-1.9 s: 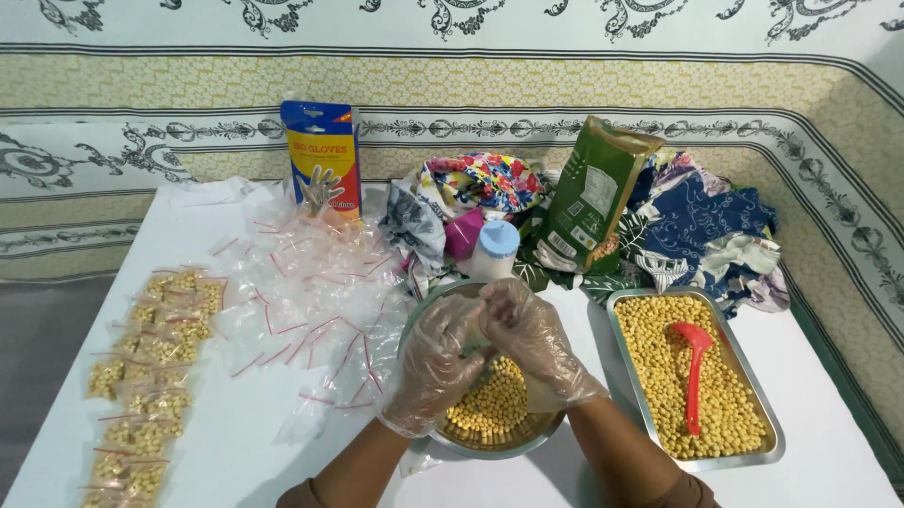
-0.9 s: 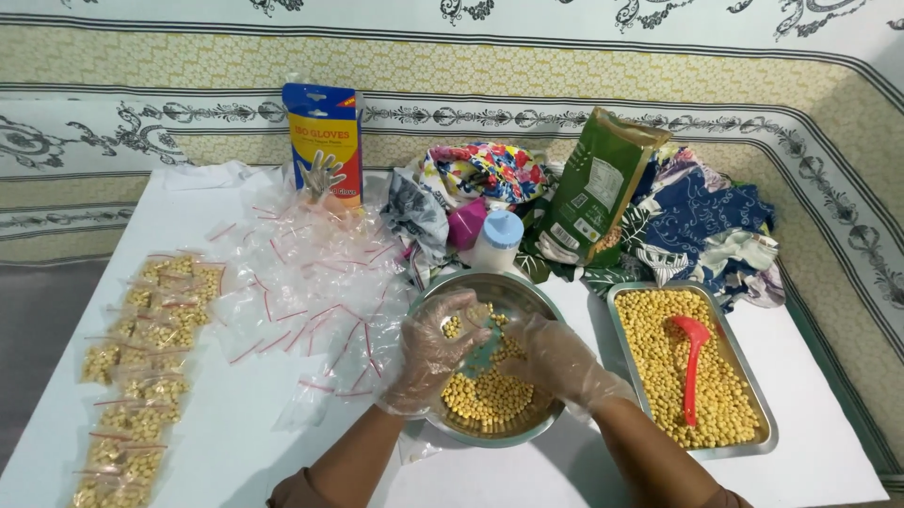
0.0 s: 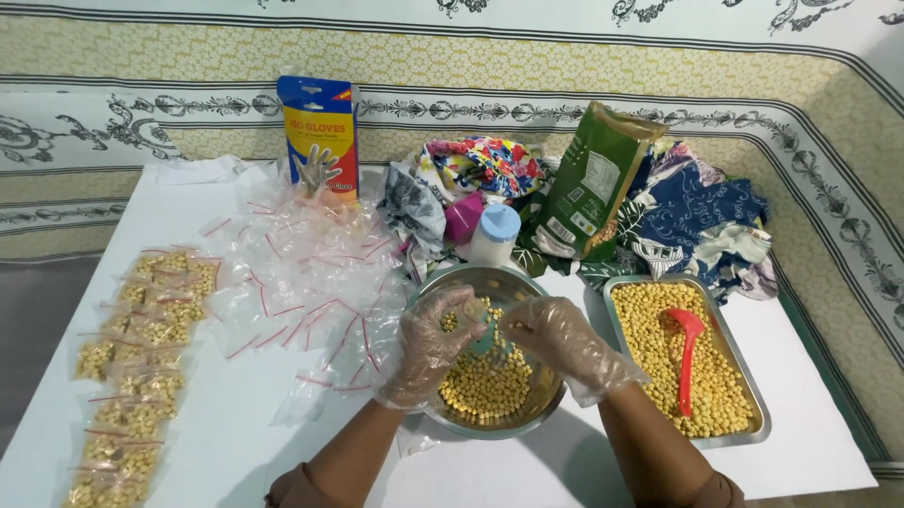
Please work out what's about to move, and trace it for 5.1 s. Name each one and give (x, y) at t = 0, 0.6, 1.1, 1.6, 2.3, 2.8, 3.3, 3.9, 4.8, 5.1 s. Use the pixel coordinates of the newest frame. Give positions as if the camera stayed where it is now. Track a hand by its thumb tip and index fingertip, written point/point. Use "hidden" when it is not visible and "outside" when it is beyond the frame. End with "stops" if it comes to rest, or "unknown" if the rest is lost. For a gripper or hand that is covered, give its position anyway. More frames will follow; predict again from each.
left hand: (493, 321)/(470, 287) (497, 322)/(481, 294) (496, 323)/(480, 296) (489, 328)/(470, 285) (487, 325)/(471, 291) (488, 323)/(476, 293) (493, 315)/(488, 302) (477, 316)/(463, 287) (483, 320)/(469, 289) (489, 321)/(480, 297)
right hand: (496, 329)/(500, 329) (472, 315)/(466, 306) (491, 302)/(477, 294) (504, 328)/(497, 322) (487, 371)/(484, 366) (514, 316)/(507, 309) (485, 315)/(475, 309) (500, 306)/(488, 300) (489, 349)/(492, 349) (505, 311)/(497, 306)

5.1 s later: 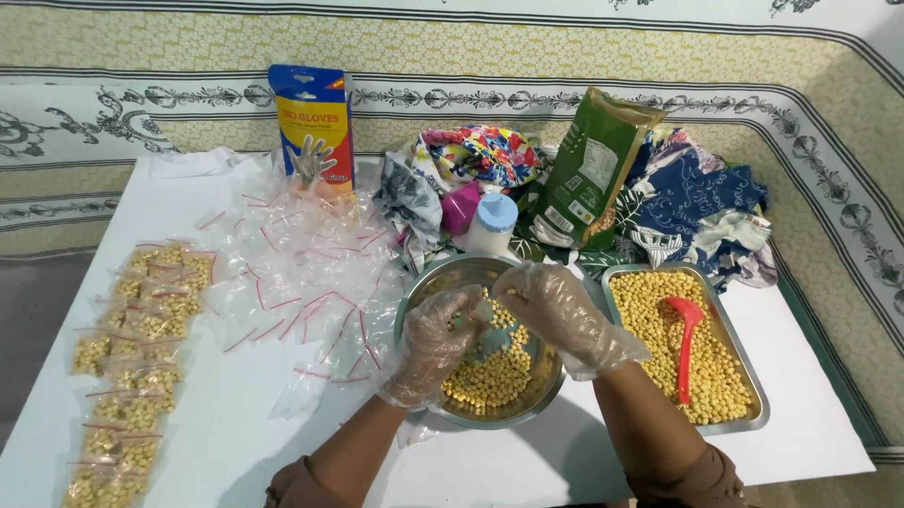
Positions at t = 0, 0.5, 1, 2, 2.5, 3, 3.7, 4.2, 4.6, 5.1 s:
left hand: (487, 310)/(478, 286) (489, 308)/(487, 298) (481, 314)/(469, 277) (489, 314)/(475, 276) (492, 314)/(482, 283) (499, 321)/(483, 276) (502, 318)/(500, 310) (487, 318)/(495, 297) (482, 303)/(468, 289) (480, 304)/(475, 297)
right hand: (503, 300)/(496, 295) (477, 304)/(471, 305) (498, 334)/(497, 334) (499, 307)/(497, 312) (487, 302)/(471, 306) (489, 304)/(497, 306) (489, 305)/(489, 309) (473, 303)/(471, 289) (485, 368)/(492, 352) (471, 374)/(474, 368)

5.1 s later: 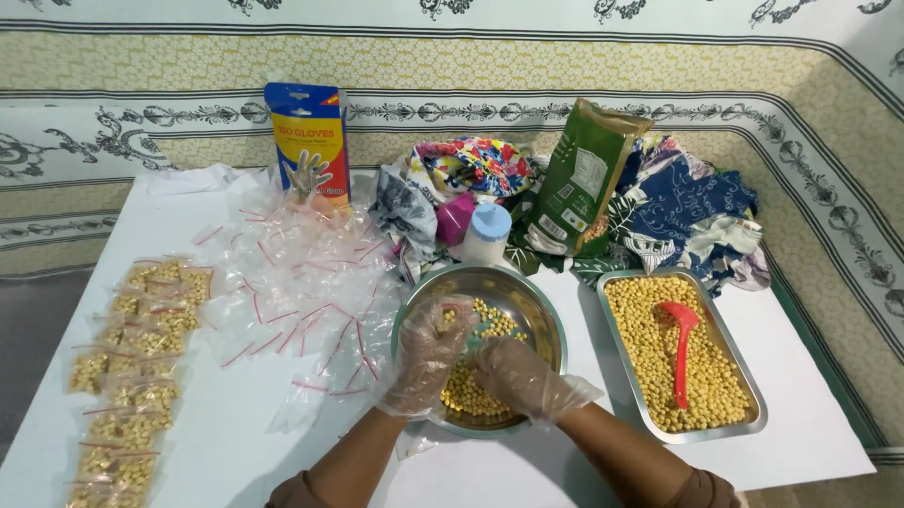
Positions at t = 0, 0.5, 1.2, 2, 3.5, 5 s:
small clear zip bag with red seal: (451, 319) (453, 322) (458, 328) (462, 329) (460, 327) (454, 337)
left hand: (474, 312)/(468, 305) (483, 318)/(473, 298) (436, 320)/(493, 297) (487, 325)/(477, 322) (484, 318)/(483, 310) (450, 316)/(449, 312)
right hand: (467, 383)/(470, 377) (481, 367)/(482, 365) (531, 359)/(506, 289) (475, 307)/(470, 307) (489, 325)/(477, 284) (462, 317)/(461, 316)

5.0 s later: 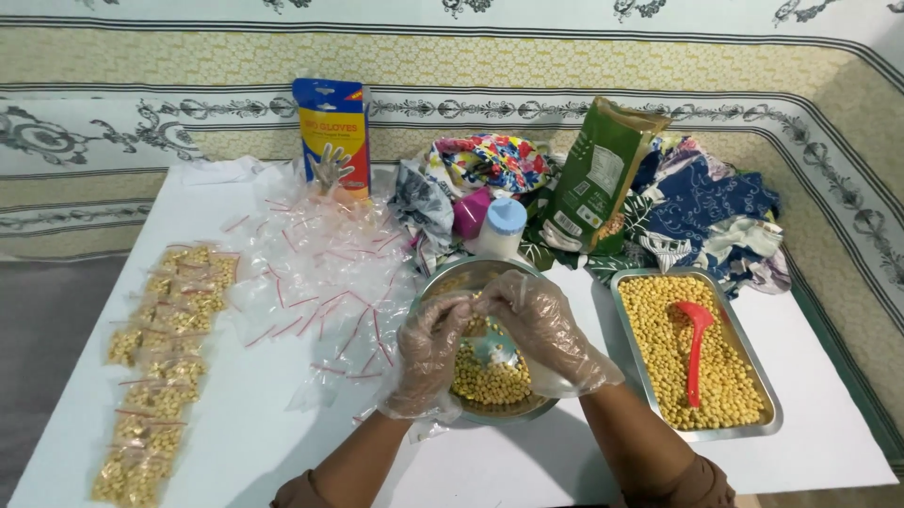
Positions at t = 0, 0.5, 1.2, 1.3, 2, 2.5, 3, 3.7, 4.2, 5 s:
small clear zip bag with red seal: (473, 323) (292, 359) (85, 377) (93, 374) (105, 375) (114, 376) stops
small clear zip bag with red seal: hidden hidden hidden hidden hidden hidden (330, 308) (335, 295) (396, 293) (485, 301)
left hand: (471, 302)/(469, 299) (280, 334)/(291, 333) (64, 382)/(59, 377) (73, 377)/(68, 371) (103, 373)/(99, 364) (314, 344)/(305, 320) (326, 329)/(326, 314) (340, 302)/(327, 285) (383, 285)/(383, 280) (481, 301)/(472, 267)
right hand: (482, 304)/(481, 303) (293, 334)/(293, 334) (109, 346)/(100, 354) (118, 347)/(111, 354) (138, 289)/(144, 296) (307, 317)/(305, 301) (329, 316)/(342, 301) (334, 280)/(339, 278) (412, 285)/(402, 269) (474, 285)/(474, 280)

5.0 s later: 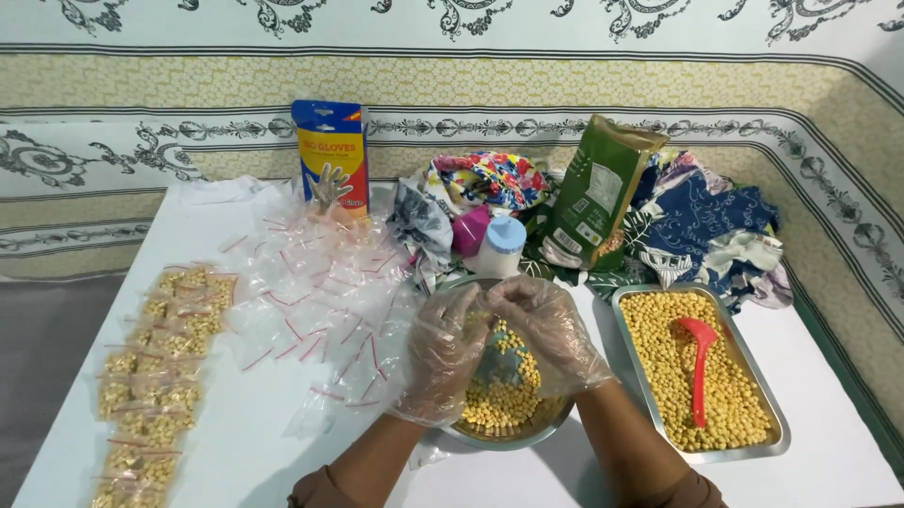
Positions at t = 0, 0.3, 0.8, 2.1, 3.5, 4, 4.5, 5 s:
small clear zip bag with red seal: (489, 316) (491, 319) (476, 317) (470, 330) stops
left hand: (484, 316)/(475, 282) (492, 329)/(486, 292) (493, 317)/(475, 289) (505, 329)/(491, 304) (496, 325)/(484, 295) (504, 332)/(485, 295) (518, 329)/(502, 302) (517, 326)/(499, 303)
right hand: (478, 300)/(478, 296) (474, 311)/(471, 307) (496, 313)/(502, 297) (519, 334)/(509, 327) (498, 404)/(491, 366) (510, 353)/(502, 348) (489, 320)/(480, 314) (489, 320)/(476, 317)

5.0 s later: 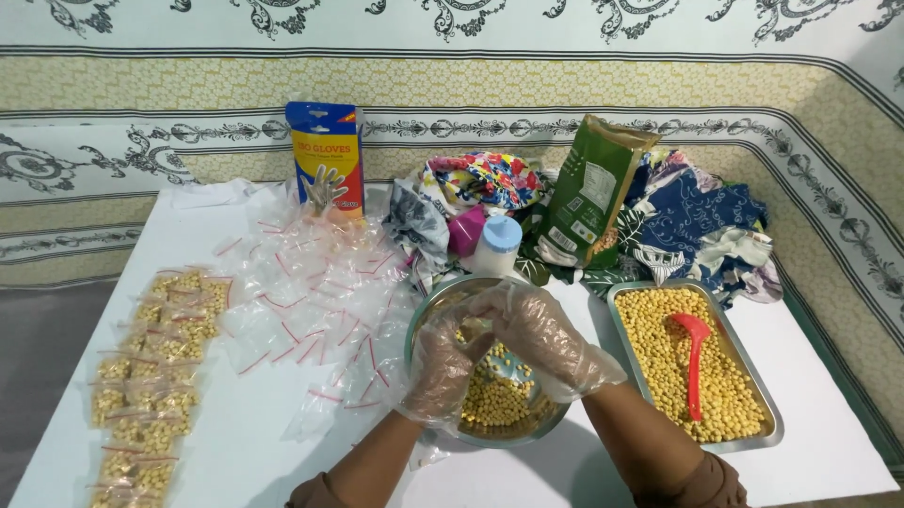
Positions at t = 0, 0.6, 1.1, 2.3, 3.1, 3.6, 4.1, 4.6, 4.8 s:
left hand: (512, 321)/(494, 299) (490, 319)/(472, 290) (487, 319)/(471, 290) (515, 326)/(498, 302) (510, 311)/(494, 297) (489, 316)/(467, 284) (489, 320)/(475, 290) (506, 332)/(493, 299) (518, 329)/(505, 304)
right hand: (485, 316)/(472, 313) (504, 342)/(507, 346) (478, 398)/(462, 372) (486, 329)/(478, 320) (489, 314)/(481, 309) (511, 338)/(506, 327) (492, 393)/(484, 388) (504, 322)/(494, 315) (490, 327)/(482, 322)

